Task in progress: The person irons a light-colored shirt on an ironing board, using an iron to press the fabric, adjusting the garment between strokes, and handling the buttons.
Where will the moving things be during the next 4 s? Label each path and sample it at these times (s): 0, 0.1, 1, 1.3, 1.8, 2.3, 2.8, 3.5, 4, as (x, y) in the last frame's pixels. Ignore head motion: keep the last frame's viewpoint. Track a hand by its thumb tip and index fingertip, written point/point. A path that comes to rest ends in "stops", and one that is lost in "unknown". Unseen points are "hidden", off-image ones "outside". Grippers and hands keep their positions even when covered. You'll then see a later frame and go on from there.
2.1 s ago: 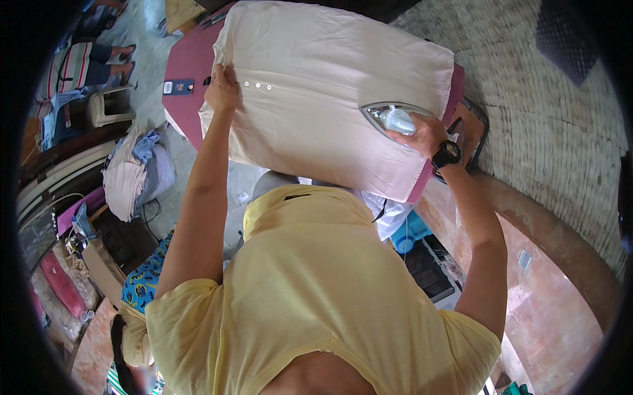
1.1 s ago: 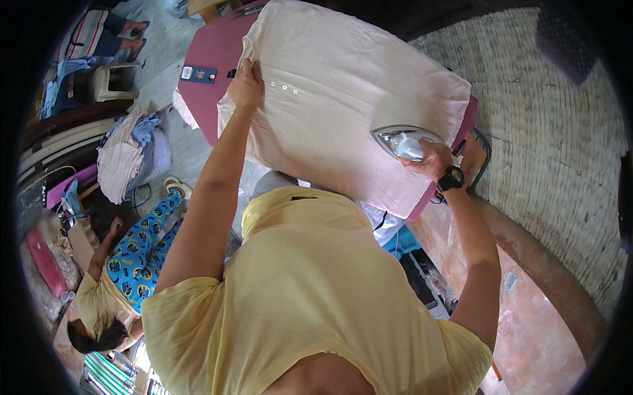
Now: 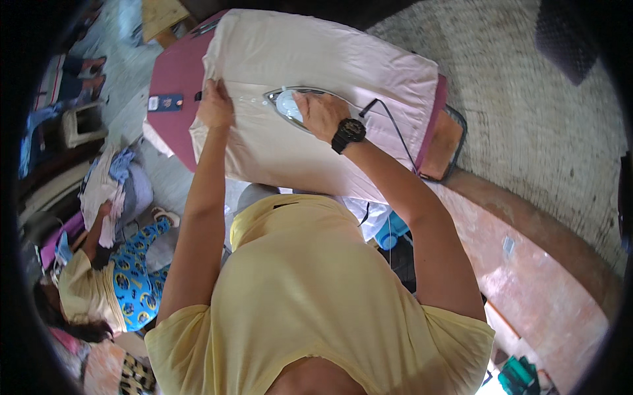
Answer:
white and silver steam iron: (305, 109) (317, 113) (368, 124) (394, 137) (370, 128) (300, 104) (275, 84) (250, 82) (250, 78)
pale cream button-up shirt: (318, 97) (315, 90) (313, 109) (315, 110) (314, 108) (306, 114) (299, 111) (294, 114) (290, 113)
left hand: (222, 81)/(216, 86) (221, 82)/(214, 86) (217, 80)/(209, 85) (219, 80)/(211, 85) (221, 80)/(213, 86) (223, 79)/(214, 86) (218, 92)/(222, 80) stops
right hand: (296, 97)/(308, 108) (314, 103)/(322, 114) (370, 117)/(371, 123) (395, 132)/(393, 135) (362, 136)/(375, 126) (287, 112)/(309, 92) (265, 94)/(282, 72) (237, 95)/(253, 69) (241, 90)/(250, 65)

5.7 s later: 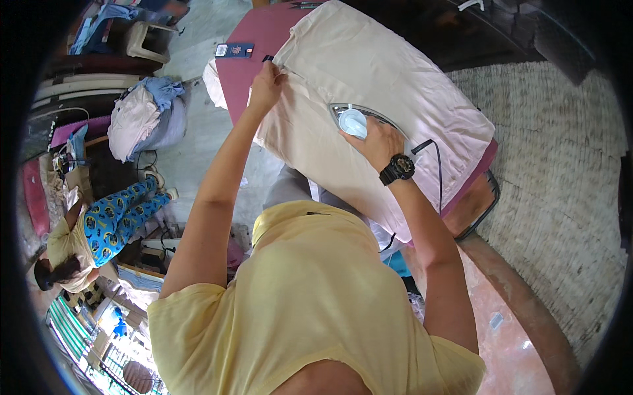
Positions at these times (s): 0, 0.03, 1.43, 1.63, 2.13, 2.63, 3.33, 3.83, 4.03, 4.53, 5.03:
white and silver steam iron: (363, 127) (362, 127) (288, 109) (288, 105) (337, 130) (325, 126) (305, 129) (313, 132) (312, 129) (315, 138) (335, 120)
left hand: (285, 77)/(272, 74) (284, 77)/(271, 74) (278, 81)/(286, 74) (277, 80)/(285, 73) (282, 82)/(286, 76) (303, 84)/(316, 73) (302, 86)/(315, 70) (303, 83)/(317, 68) unknown
right hand: (343, 133)/(368, 128) (343, 134)/(368, 128) (276, 99)/(299, 108) (274, 92)/(299, 105) (322, 127)/(351, 130) (313, 122)/(340, 128) (295, 121)/(315, 134) (304, 123)/(325, 137) (304, 117)/(319, 136) (305, 127)/(328, 141) (327, 108)/(343, 127)

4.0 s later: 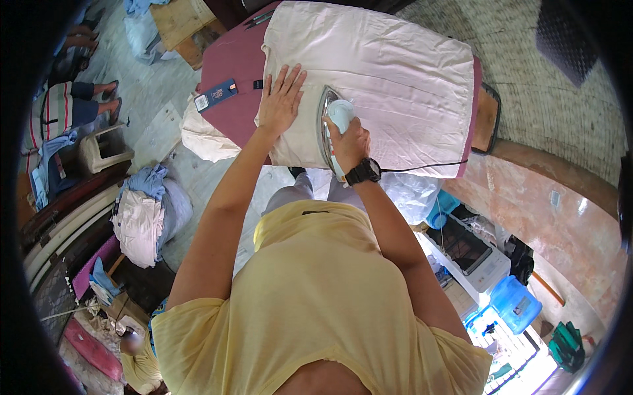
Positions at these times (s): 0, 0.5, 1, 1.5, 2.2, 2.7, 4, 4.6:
white and silver steam iron: (338, 127) (344, 133) (352, 109) (374, 98) (379, 95) (439, 113) (394, 97) (382, 93)
right hand: (326, 120)/(346, 130) (332, 129)/(356, 130) (341, 102)/(361, 111) (361, 90)/(384, 87) (378, 79)/(382, 94) (443, 109)/(444, 112) (400, 85)/(400, 92) (382, 79)/(383, 85)

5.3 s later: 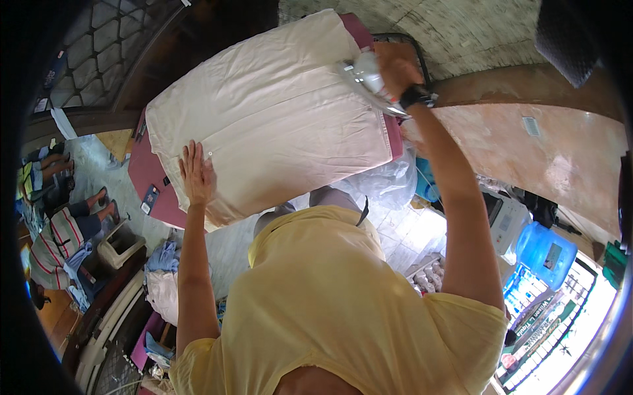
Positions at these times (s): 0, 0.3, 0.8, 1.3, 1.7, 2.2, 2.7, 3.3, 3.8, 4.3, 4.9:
white and silver steam iron: (374, 81) (391, 110) (357, 112) (370, 112) (408, 80) stops
left hand: (207, 162)/(199, 143) (284, 109)/(289, 93) (326, 110)/(332, 88) (317, 100)/(316, 75) (219, 171)/(207, 161) (177, 204)/(166, 200) (160, 145)/(150, 145) (150, 154)/(141, 155) (200, 222)/(191, 224) (209, 232)/(202, 232) (207, 229)/(207, 232)
right hand: (376, 72)/(378, 70) (382, 95)/(400, 79) (346, 104)/(368, 107) (364, 95)/(385, 93) (396, 61)/(416, 64) (397, 64)/(423, 64) (350, 68)/(358, 66) (365, 78)/(373, 70) (373, 129)/(383, 127) (371, 149)/(383, 144) (377, 142)/(385, 143)

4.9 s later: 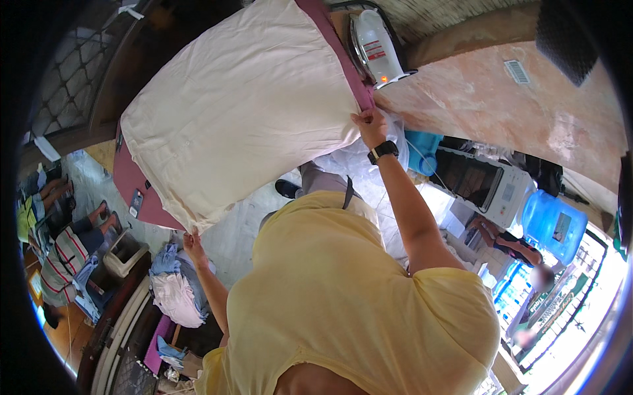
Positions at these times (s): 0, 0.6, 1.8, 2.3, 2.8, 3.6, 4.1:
pale cream button-up shirt: (239, 111) (226, 124) (242, 119) (238, 115) (232, 125) (230, 126) (242, 121)
left hand: (193, 226)/(194, 229) (180, 237)/(183, 232) (174, 95)/(171, 87) (195, 81)/(195, 73) (218, 59)/(219, 52) (193, 44)/(190, 35) (234, 42)/(230, 33)
right hand: (352, 117)/(361, 117) (368, 97)/(370, 95) (288, 31)/(293, 18) (266, 35)/(267, 26) (237, 67)/(231, 54) (236, 66)/(230, 55) (307, 26)/(316, 18)

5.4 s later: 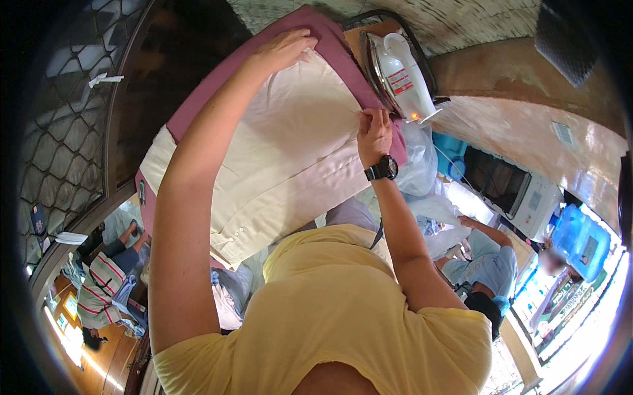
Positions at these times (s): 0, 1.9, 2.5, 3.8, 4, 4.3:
white and silver steam iron: (401, 78) (401, 78) (336, 82) (266, 90) (242, 104) (209, 125)
pale cream button-up shirt: (277, 156) (279, 160) (279, 160) (264, 163) (261, 163) (259, 168)
left hand: (306, 50)/(309, 45) (323, 62)/(322, 51) (297, 28)/(309, 25) (193, 136)/(185, 137) (193, 138)/(185, 137) (192, 136)/(187, 131)
right hand: (362, 114)/(367, 112) (391, 54)/(407, 55) (312, 76)/(347, 77) (265, 100)/(270, 69) (241, 114)/(249, 83) (207, 135)/(216, 102)

